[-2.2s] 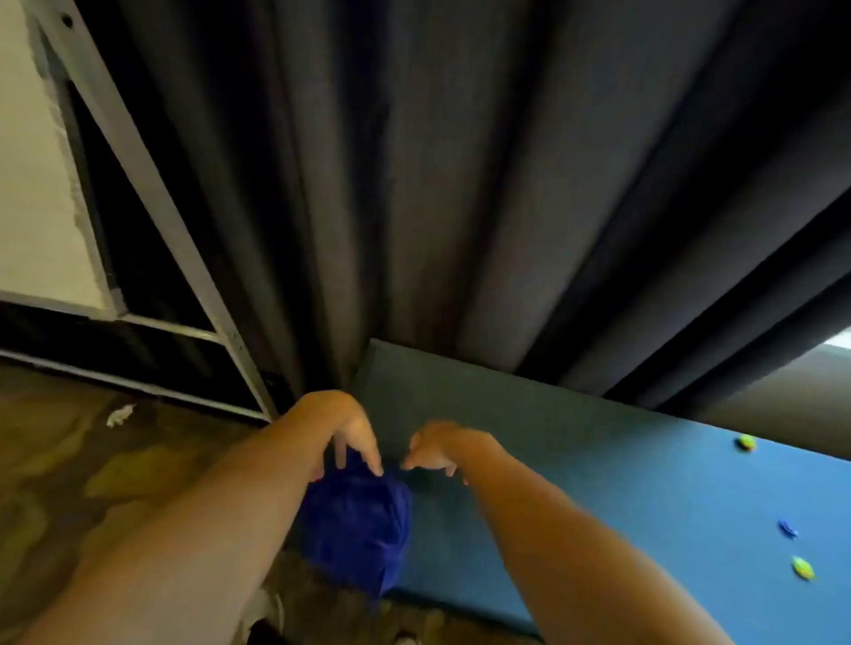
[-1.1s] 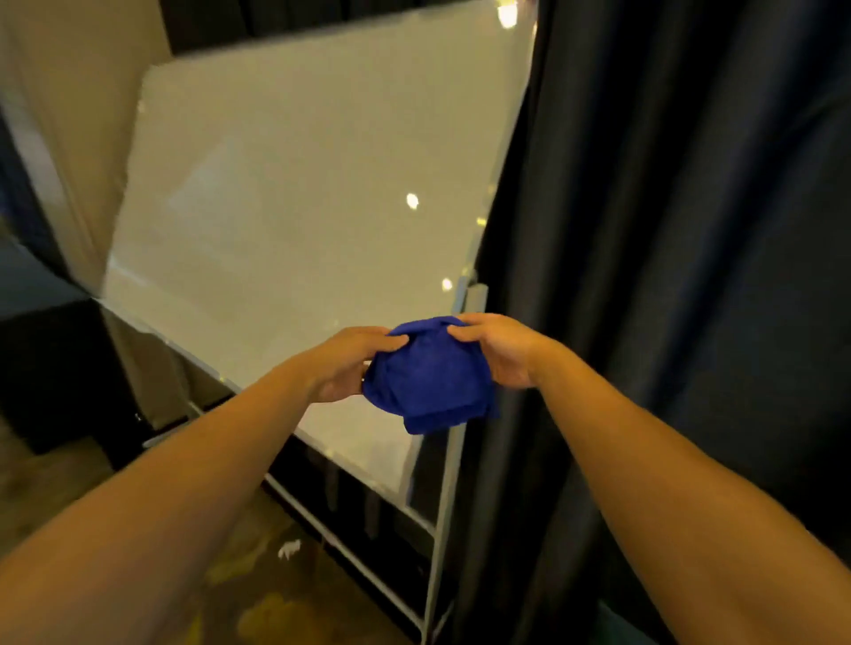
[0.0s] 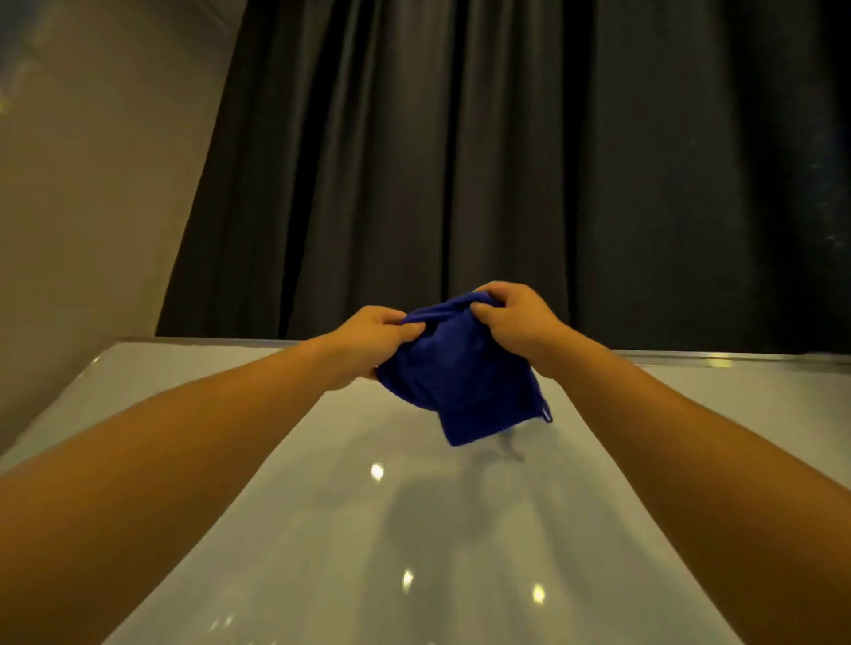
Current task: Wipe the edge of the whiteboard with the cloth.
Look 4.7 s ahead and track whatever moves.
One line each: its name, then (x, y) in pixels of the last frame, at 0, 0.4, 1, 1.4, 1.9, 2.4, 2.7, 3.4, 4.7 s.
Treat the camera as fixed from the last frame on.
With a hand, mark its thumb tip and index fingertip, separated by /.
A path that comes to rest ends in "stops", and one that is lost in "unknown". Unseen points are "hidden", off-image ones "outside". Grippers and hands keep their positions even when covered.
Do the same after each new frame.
blue cloth: (461, 368) (430, 331) (392, 348) (410, 351) (443, 352) (536, 357) (548, 361) (708, 372) (776, 462)
left hand: (422, 323)/(429, 329) (411, 318)/(405, 319) (401, 327)/(398, 345) (409, 358)/(412, 338) (427, 385)/(417, 331) (468, 406)/(451, 341) (523, 403)/(492, 338) (604, 429)/(558, 349) (758, 491)/(700, 386)
right hand: (473, 301)/(460, 304) (454, 304)/(448, 283) (382, 380)/(403, 336) (391, 385)/(409, 343) (438, 384)/(463, 340) (525, 389)/(562, 340) (525, 398)/(539, 353) (658, 390)/(695, 346) (807, 472)/(805, 436)

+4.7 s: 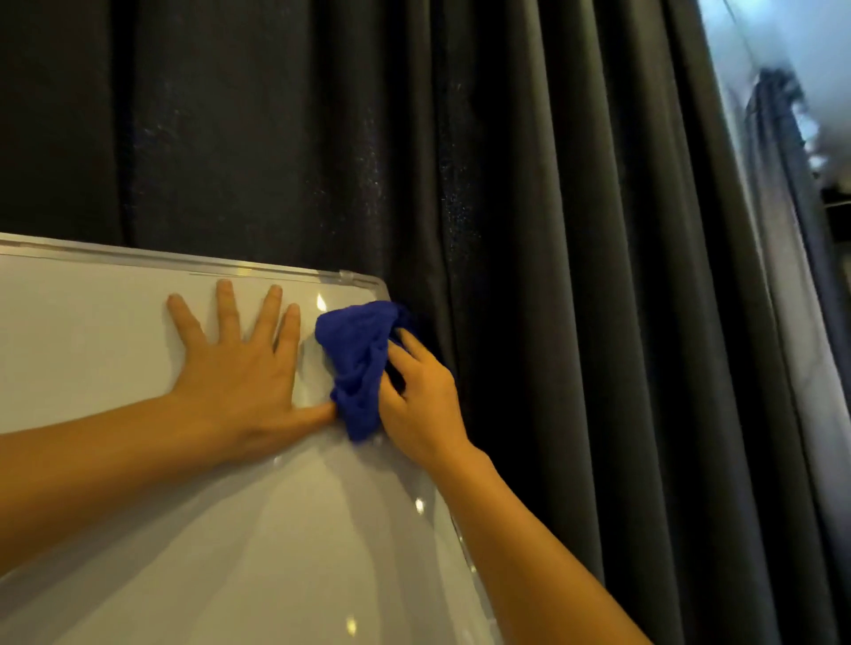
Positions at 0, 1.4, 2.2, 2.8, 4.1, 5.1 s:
blue cloth: (362, 356) (371, 338) (377, 383) outside outside outside
left hand: (342, 390)/(291, 298) (339, 397)/(294, 298) (370, 496)/(340, 368) (404, 614)/(393, 449) outside/(468, 548) outside
right hand: (372, 364)/(369, 335) (343, 324)/(384, 294) (373, 351)/(405, 327) outside/(441, 597) outside outside

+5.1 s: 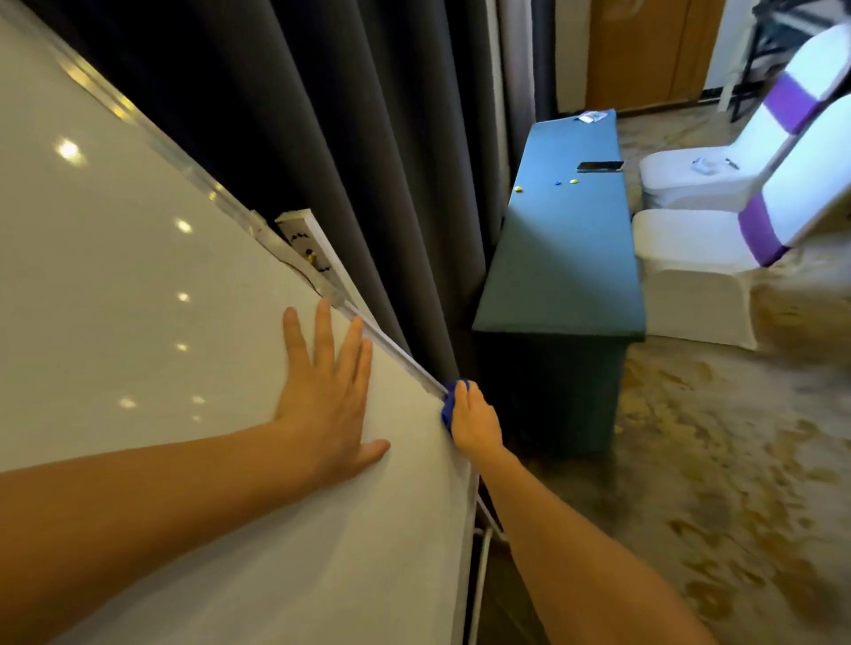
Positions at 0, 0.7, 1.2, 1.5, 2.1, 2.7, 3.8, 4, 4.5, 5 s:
blue cloth: (453, 404) (426, 382) (471, 395) (477, 422) (478, 492) (468, 623) (500, 617) (553, 602) outside outside
left hand: (395, 429)/(370, 325) (431, 463)/(424, 361) (456, 468)/(454, 368) (456, 470)/(455, 374) (455, 470)/(452, 374) (443, 532)/(431, 448) outside outside outside outside
right hand: (463, 393)/(462, 391) (425, 397)/(429, 361) (468, 382)/(459, 378) (479, 401)/(471, 395) (490, 475)/(463, 490) (476, 583)/(454, 623) (488, 608)/(485, 632) (535, 602)/(524, 609) outside outside

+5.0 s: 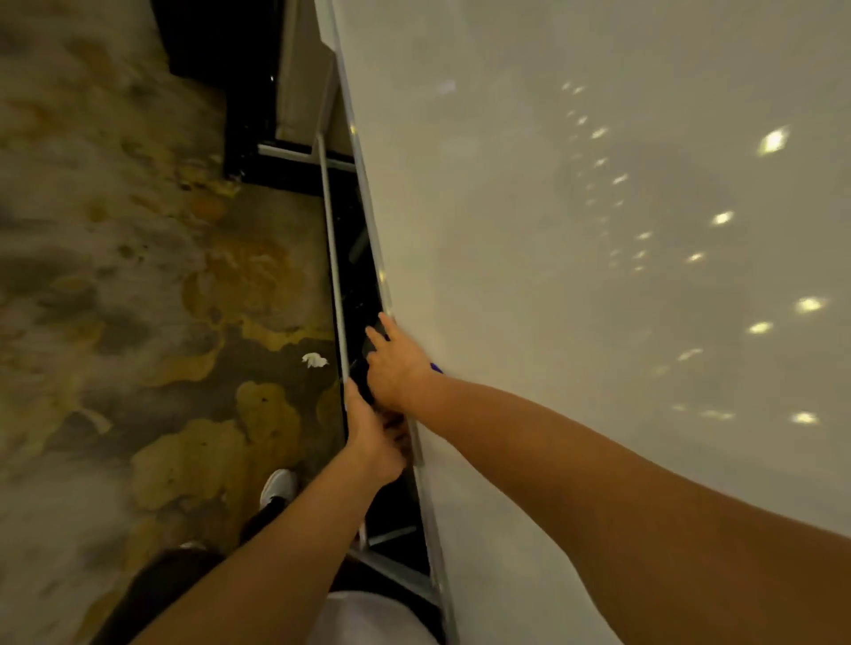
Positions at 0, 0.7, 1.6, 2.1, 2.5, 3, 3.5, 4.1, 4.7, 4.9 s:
blue cloth: (423, 367) (396, 426) (402, 409) (380, 271) (373, 213) (351, 123) (342, 77) outside outside outside
left hand: (354, 374)/(416, 400) (479, 458)/(429, 445) (465, 424)/(409, 445) (462, 349)/(440, 365) (433, 241)/(412, 263) (409, 164)/(397, 208) (389, 112)/(381, 141) (312, 33)/(317, 50) outside outside
right hand: (371, 397)/(371, 373) (405, 469)/(384, 436) (404, 403)/(381, 398) (392, 280)/(372, 273) (383, 231)/(365, 231) (347, 148)/(341, 133) (330, 96)/(332, 95) (334, 3)/outside outside outside

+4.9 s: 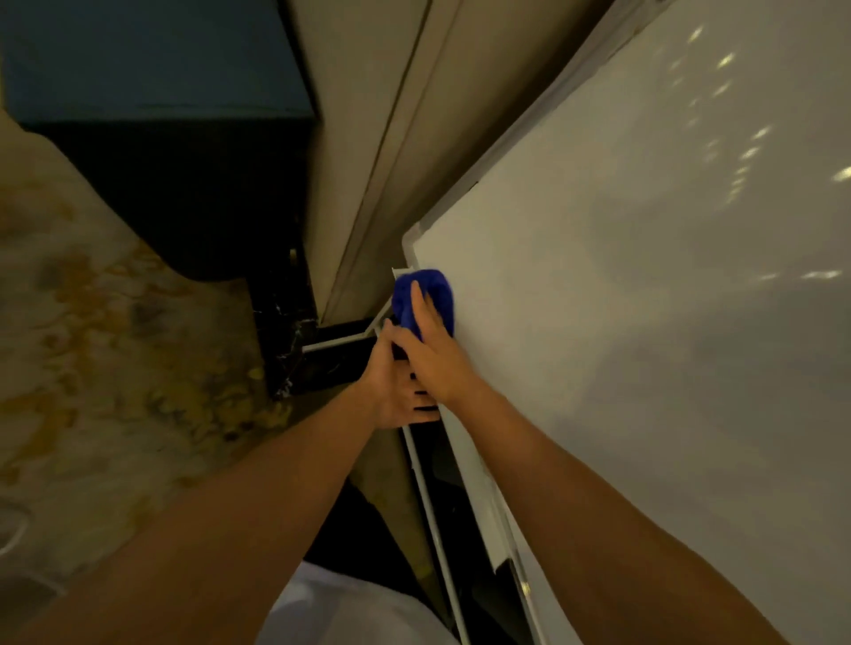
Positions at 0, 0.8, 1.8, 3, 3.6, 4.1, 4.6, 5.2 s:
blue cloth: (423, 305) (410, 242) (467, 195) (521, 174) outside outside outside hidden
left hand: (404, 314)/(446, 340) (375, 195)/(418, 246) (434, 223)/(436, 230) (452, 248)/(468, 213) (640, 97)/outside outside outside unknown
right hand: (389, 327)/(413, 282) (382, 298)/(382, 240) (420, 243)/(427, 198) (482, 180)/(509, 126) outside outside outside unknown

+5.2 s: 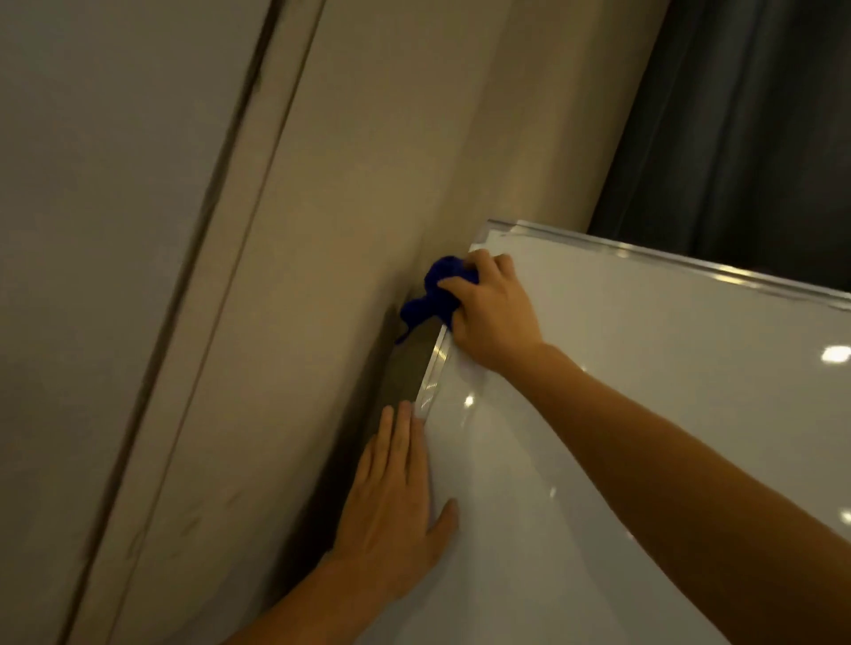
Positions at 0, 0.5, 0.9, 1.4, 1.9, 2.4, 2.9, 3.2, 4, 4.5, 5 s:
blue cloth: (444, 291) (453, 298) (491, 248) (612, 233) (830, 293) outside outside outside outside outside outside
left hand: (462, 493)/(411, 410) (495, 395)/(443, 328) (526, 360)/(478, 297) (601, 312)/(567, 250) (808, 323)/(770, 255) outside outside outside outside outside outside
right hand: (449, 310)/(447, 285) (442, 310)/(433, 281) (480, 255)/(495, 211) (620, 243)/(612, 193) (843, 299)/(822, 273) outside outside outside outside outside outside

